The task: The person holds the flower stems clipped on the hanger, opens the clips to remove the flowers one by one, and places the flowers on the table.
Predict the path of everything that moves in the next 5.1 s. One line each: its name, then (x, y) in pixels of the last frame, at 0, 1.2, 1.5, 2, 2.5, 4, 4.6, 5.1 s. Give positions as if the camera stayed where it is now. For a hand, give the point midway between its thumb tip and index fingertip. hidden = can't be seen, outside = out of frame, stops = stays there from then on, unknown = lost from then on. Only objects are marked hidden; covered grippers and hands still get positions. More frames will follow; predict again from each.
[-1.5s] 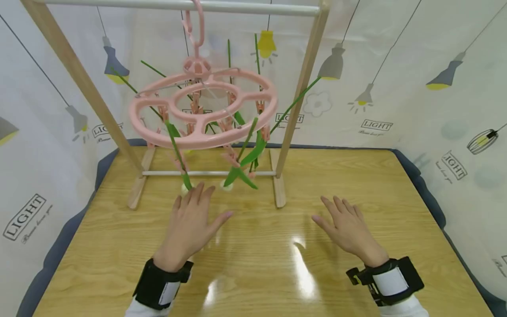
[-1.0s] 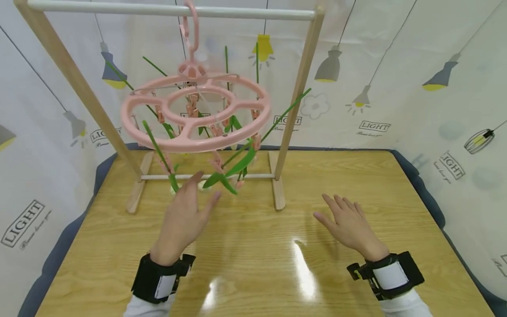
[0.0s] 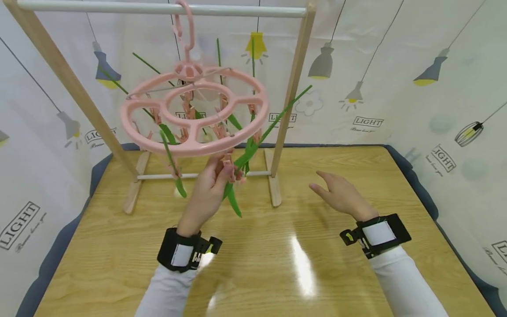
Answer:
white artificial tulip: (236, 166) (230, 173) (235, 167) (235, 162) (233, 163) (298, 150) (326, 148) (341, 155)
left hand: (235, 156) (226, 159) (235, 157) (234, 161) (231, 160) (219, 165) (212, 164) (206, 164)
right hand: (311, 176) (249, 156) (259, 140) (252, 146) (246, 147) (301, 127) (329, 121) (340, 126)

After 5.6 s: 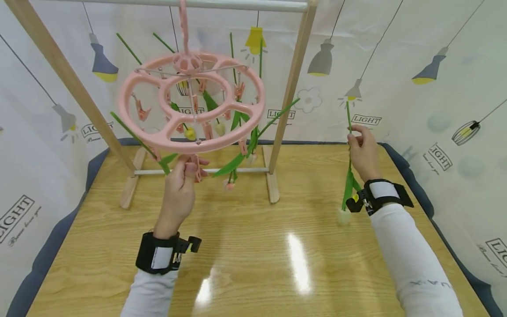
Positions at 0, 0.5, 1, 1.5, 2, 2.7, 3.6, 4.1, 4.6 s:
white artificial tulip: (350, 164) (354, 173) (351, 184) (339, 185) (330, 178) stops
left hand: (202, 159) (201, 158) (199, 158) (199, 159) (199, 159) (198, 158) (191, 150) (197, 156) (232, 158)
right hand: (345, 131) (350, 140) (344, 148) (332, 167) (328, 179) (328, 180) (289, 150) (265, 132) (261, 134)

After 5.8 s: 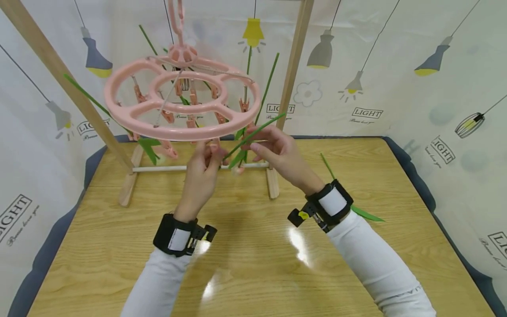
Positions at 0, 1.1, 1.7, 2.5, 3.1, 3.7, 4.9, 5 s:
pale pink artificial tulip: (233, 152) (237, 156) (233, 159) (230, 159) (233, 162) (249, 156) (308, 146) (311, 145)
left hand: (224, 141) (228, 151) (224, 150) (222, 153) (216, 152) (211, 153) (201, 152) (200, 152)
right hand: (251, 142) (260, 133) (251, 137) (240, 142) (242, 143) (257, 132) (310, 119) (313, 118)

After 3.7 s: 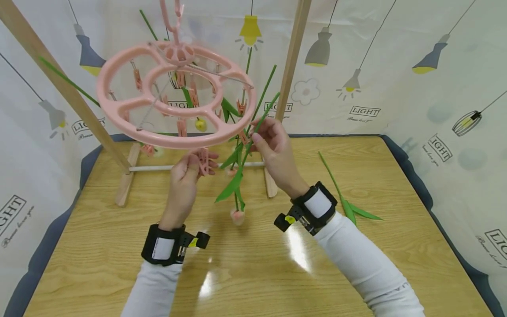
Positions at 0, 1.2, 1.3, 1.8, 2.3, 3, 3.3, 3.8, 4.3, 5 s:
pale pink artificial tulip: (246, 155) (306, 145) (309, 144) (331, 139) (354, 148) (374, 164) (381, 174) (377, 185) (367, 184) (355, 180)
left hand: (208, 152) (197, 151) (197, 151) (194, 150) (191, 152) (189, 152) stops
right hand: (254, 131) (308, 118) (311, 116) (332, 109) (350, 114) (369, 131) (370, 136) (362, 147) (353, 155) (344, 168)

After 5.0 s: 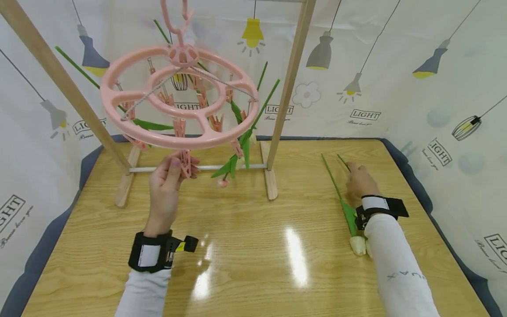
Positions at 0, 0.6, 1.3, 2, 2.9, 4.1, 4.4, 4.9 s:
pale pink artificial tulip: (355, 183) (348, 183) (348, 184) (362, 201) stops
pink artificial tulip: (247, 135) (247, 135) (247, 135) (247, 135) (246, 143) (239, 150) (234, 155) (235, 155)
left hand: (189, 155) (190, 155) (186, 153) (186, 152) (222, 160) (222, 168) (227, 162) (221, 155)
right hand: (345, 171) (341, 176) (337, 166) (268, 138) (242, 146) (250, 139) (248, 142) (251, 138)

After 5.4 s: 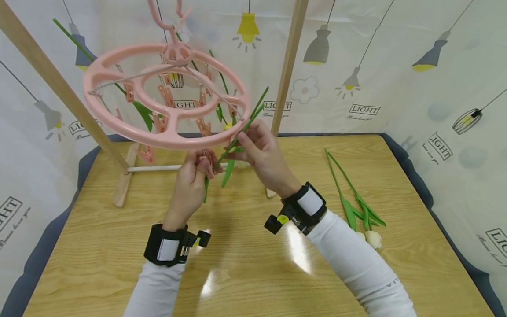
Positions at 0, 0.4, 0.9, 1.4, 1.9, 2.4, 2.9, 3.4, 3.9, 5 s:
pink artificial tulip: (224, 156) (220, 157) (220, 162) (238, 157) (266, 147) (297, 133) (326, 127) (355, 132) (382, 146) (395, 171)
left hand: (214, 156) (212, 157) (207, 159) (199, 158) (198, 159) (196, 158) (194, 158) (192, 160) stops
right hand: (239, 132) (232, 141) (228, 146) (240, 141) (267, 125) (300, 111) (328, 105) (354, 104) (377, 113) (387, 134)

